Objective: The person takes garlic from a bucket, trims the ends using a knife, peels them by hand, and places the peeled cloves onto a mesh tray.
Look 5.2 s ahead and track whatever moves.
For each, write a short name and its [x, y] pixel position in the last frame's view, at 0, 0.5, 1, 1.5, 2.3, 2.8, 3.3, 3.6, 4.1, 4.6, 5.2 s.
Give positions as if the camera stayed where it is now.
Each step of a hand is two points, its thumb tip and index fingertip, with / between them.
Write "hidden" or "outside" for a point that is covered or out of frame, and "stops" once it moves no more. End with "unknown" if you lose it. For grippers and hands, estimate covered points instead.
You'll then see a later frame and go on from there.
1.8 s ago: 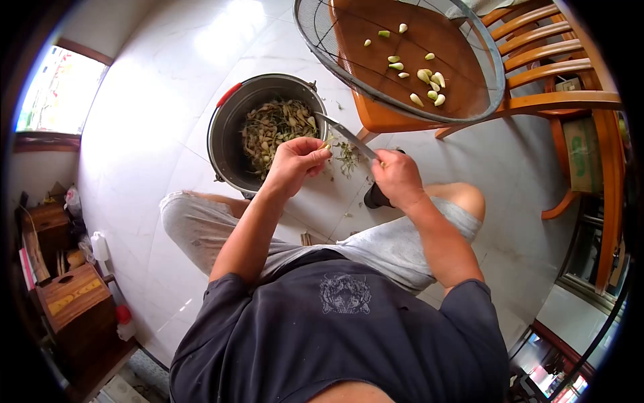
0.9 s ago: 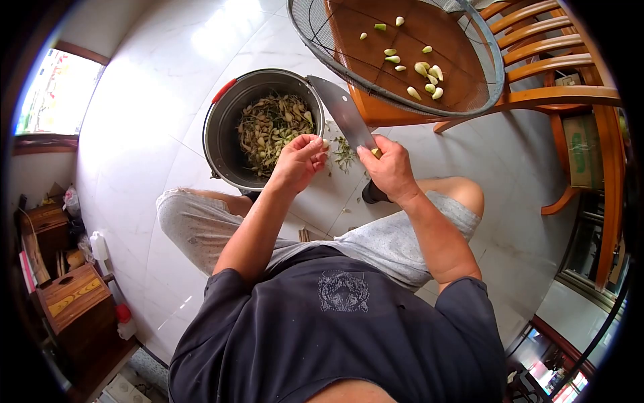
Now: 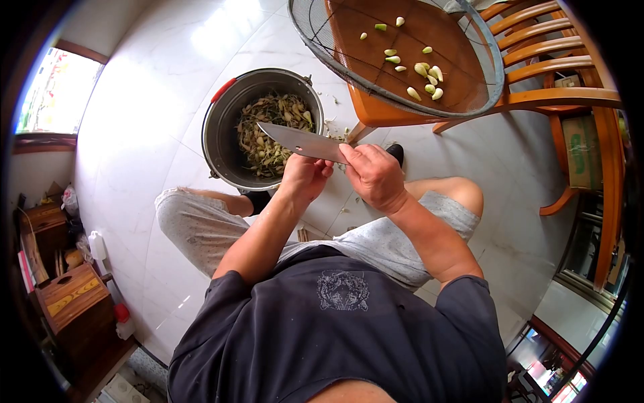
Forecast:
steel cleaver with yellow handle: [310, 145] [310, 146] [342, 131] [340, 155] [334, 144] [329, 133] [309, 112] [310, 103] [309, 79] [298, 94] [309, 96]
small pale garlic clove: [325, 140] [325, 139] [325, 137] [362, 114] [428, 79] stops
garlic bulb with green stalk: hidden hidden hidden hidden hidden [275, 114] [291, 135] [306, 143] [305, 139] [305, 148] [310, 154]
garlic bulb with long curved stalk: hidden hidden hidden hidden hidden [271, 113] [280, 132] [300, 144] [275, 154] [278, 151] [280, 158]
left hand: [320, 142]/[322, 143] [316, 142]/[318, 141] [317, 137]/[324, 138] [387, 70]/[382, 65] [289, 113]/[281, 113] [277, 116]/[272, 116] [288, 136]/[288, 134] [311, 152]/[308, 151] [275, 148]/[281, 145] [300, 149]/[304, 150] [299, 149]/[303, 151]
right hand: [351, 165]/[344, 147] [349, 164]/[346, 147] [375, 160]/[372, 157] [367, 170]/[365, 170] [360, 162]/[358, 156] [354, 155]/[353, 148] [331, 147]/[330, 133] [315, 139]/[324, 134] [305, 124]/[309, 118] [305, 139]/[308, 131] [313, 139]/[317, 134]

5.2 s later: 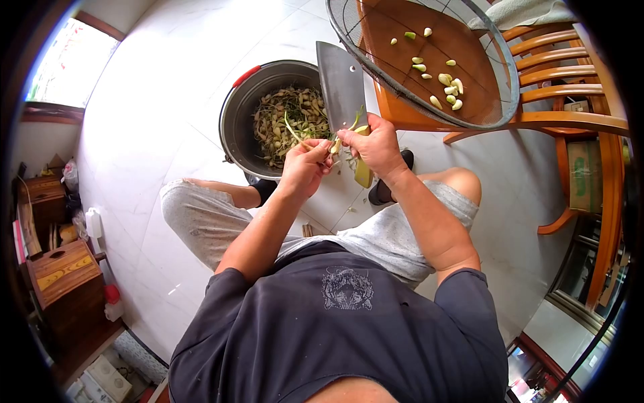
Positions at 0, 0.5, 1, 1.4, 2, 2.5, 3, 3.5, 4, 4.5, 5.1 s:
steel cleaver with yellow handle: [342, 91] [338, 93] [336, 97] [337, 96] [338, 96] [349, 89] [338, 93] [346, 90] [354, 112] [324, 131] [328, 128]
garlic bulb with green stalk: [335, 147] [336, 147] [337, 152] [337, 152] [338, 152] [338, 147] [337, 144] [337, 145] [317, 138] [332, 139] [337, 140]
garlic bulb with long curved stalk: [305, 147] [323, 160] [324, 162] [323, 163] [323, 163] [315, 163] [308, 151] [306, 151] [293, 149] [303, 149] [306, 148]
left hand: [325, 141]/[328, 143] [330, 145]/[339, 143] [332, 149]/[340, 148] [331, 151]/[341, 147] [331, 153]/[342, 146] [324, 148]/[332, 150] [333, 146]/[339, 146] [334, 148]/[341, 144] [318, 139]/[320, 137] [329, 140]/[333, 141] [334, 141]/[337, 141]
right hand: [341, 132]/[345, 129] [340, 135]/[343, 129] [341, 138]/[342, 132] [342, 140]/[344, 133] [342, 139]/[344, 133] [347, 132]/[349, 128] [343, 138]/[343, 130] [346, 135]/[347, 129] [366, 142]/[365, 131] [363, 154]/[359, 143] [372, 156]/[369, 146]

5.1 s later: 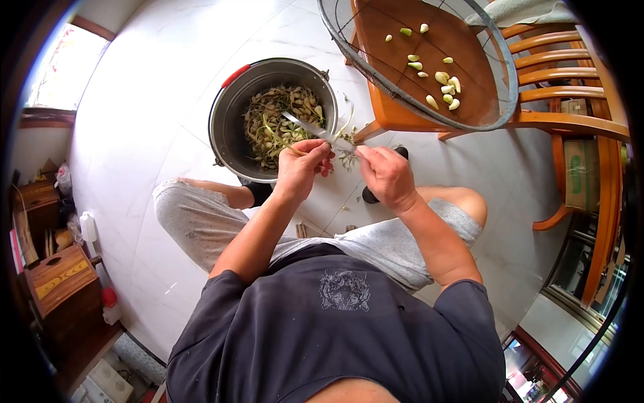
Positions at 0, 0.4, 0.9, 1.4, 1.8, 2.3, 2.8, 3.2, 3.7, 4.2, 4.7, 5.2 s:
steel cleaver with yellow handle: [320, 132] [363, 108] [343, 115] [346, 113] [357, 106] [349, 108] [355, 105] [355, 111] [352, 116] [352, 114] stops
garlic bulb with green stalk: [329, 143] [341, 150] [346, 155] [349, 151] [351, 154] [352, 155] [350, 150] [348, 153] [349, 160] [348, 160] [340, 154] [345, 157]
garlic bulb with long curved stalk: [297, 152] [310, 158] [317, 160] [321, 161] [323, 163] [340, 176] [336, 173] [322, 162] [320, 166] [324, 171] [315, 166] [319, 166]
left hand: [326, 145]/[330, 145] [340, 155]/[341, 145] [348, 160]/[349, 153] [352, 154]/[351, 147] [352, 157]/[357, 152] [348, 156]/[354, 163] [340, 149]/[354, 149] [351, 162]/[351, 151] [350, 166]/[350, 156] [351, 166]/[350, 154] [340, 160]/[345, 149] [344, 161]/[347, 155]
right hand: [366, 160]/[362, 150] [367, 154]/[369, 143] [358, 155]/[360, 143] [362, 151]/[366, 133] [360, 152]/[369, 132] [358, 154]/[368, 130] [361, 152]/[372, 127] [357, 151]/[362, 139] [357, 159]/[358, 148] [357, 155]/[362, 141] [359, 155]/[361, 141] [354, 158]/[356, 145]

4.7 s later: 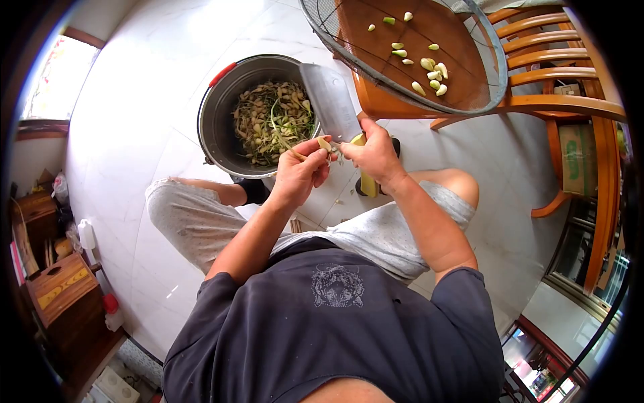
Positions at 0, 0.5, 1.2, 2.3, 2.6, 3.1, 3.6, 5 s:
steel cleaver with yellow handle: [332, 105] [331, 101] [325, 104] [334, 95] [332, 98] [331, 96] [348, 86] [307, 142]
left hand: [325, 150]/[330, 138] [329, 151]/[333, 145] [324, 153]/[333, 150] [324, 148]/[332, 144] [330, 153]/[326, 146] [321, 153]/[323, 151] [328, 154]/[334, 149] [311, 134]/[315, 130]

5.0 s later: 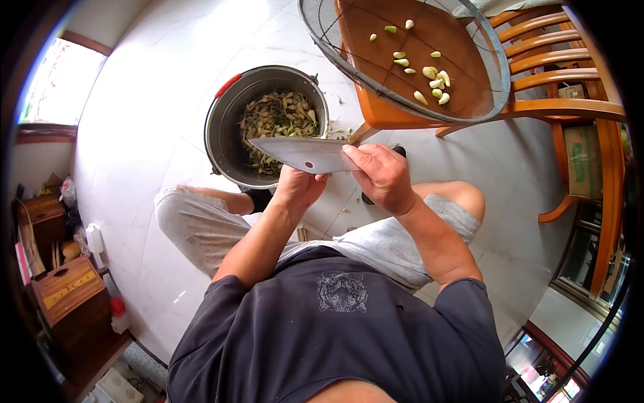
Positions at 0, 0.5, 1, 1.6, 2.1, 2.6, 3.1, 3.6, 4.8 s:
steel cleaver with yellow handle: [310, 155] [348, 122] [354, 140] [345, 126] [312, 146] [325, 144] [347, 126] [319, 147] [344, 132]
garlic bulb with green stalk: hidden [317, 141] [419, 77] stops
garlic bulb with long curved stalk: hidden [294, 149] [371, 70] [294, 130] [322, 150] [331, 153] [324, 144] hidden [329, 145]
left hand: [313, 147]/[318, 142] [305, 139]/[316, 137] [403, 54]/[403, 58] [301, 130]/[309, 122] [320, 152]/[332, 153] [333, 152]/[341, 156] [319, 136]/[325, 137] [320, 145]/[325, 143] [321, 145]/[326, 144]
right hand: [355, 162]/[349, 148] [374, 149]/[374, 143] [375, 158]/[374, 154] [368, 157]/[368, 152] [354, 164]/[346, 152] [367, 166]/[362, 156] [371, 156]/[371, 148] [362, 166]/[355, 149] [371, 157]/[368, 150]

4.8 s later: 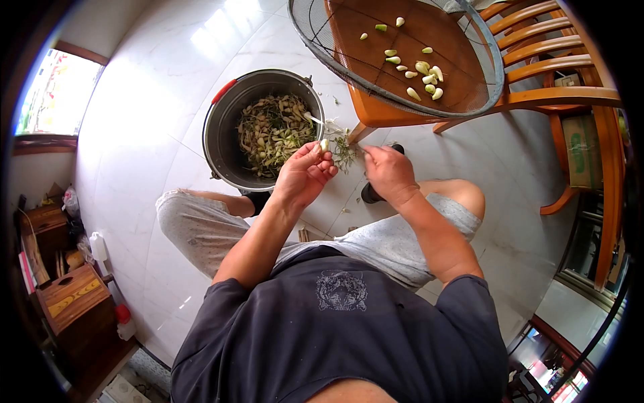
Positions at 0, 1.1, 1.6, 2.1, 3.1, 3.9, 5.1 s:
steel cleaver with yellow handle: [338, 132] [340, 142] [336, 135] [301, 136] hidden [340, 124] [314, 149]
garlic bulb with long curved stalk: [325, 145] [390, 72] stops
slender yellowish garlic bulb: hidden hidden hidden [302, 152] [325, 165] [318, 141] hidden
left hand: [316, 146]/[320, 144] [272, 134]/[273, 133] [275, 132]/[273, 128] [299, 140]/[305, 142] [325, 153]/[327, 150] [315, 141]/[316, 137] [325, 147]/[330, 144]
right hand: [366, 155]/[363, 148] [367, 162]/[364, 158] [363, 155]/[361, 152] [348, 156]/[340, 142] unknown

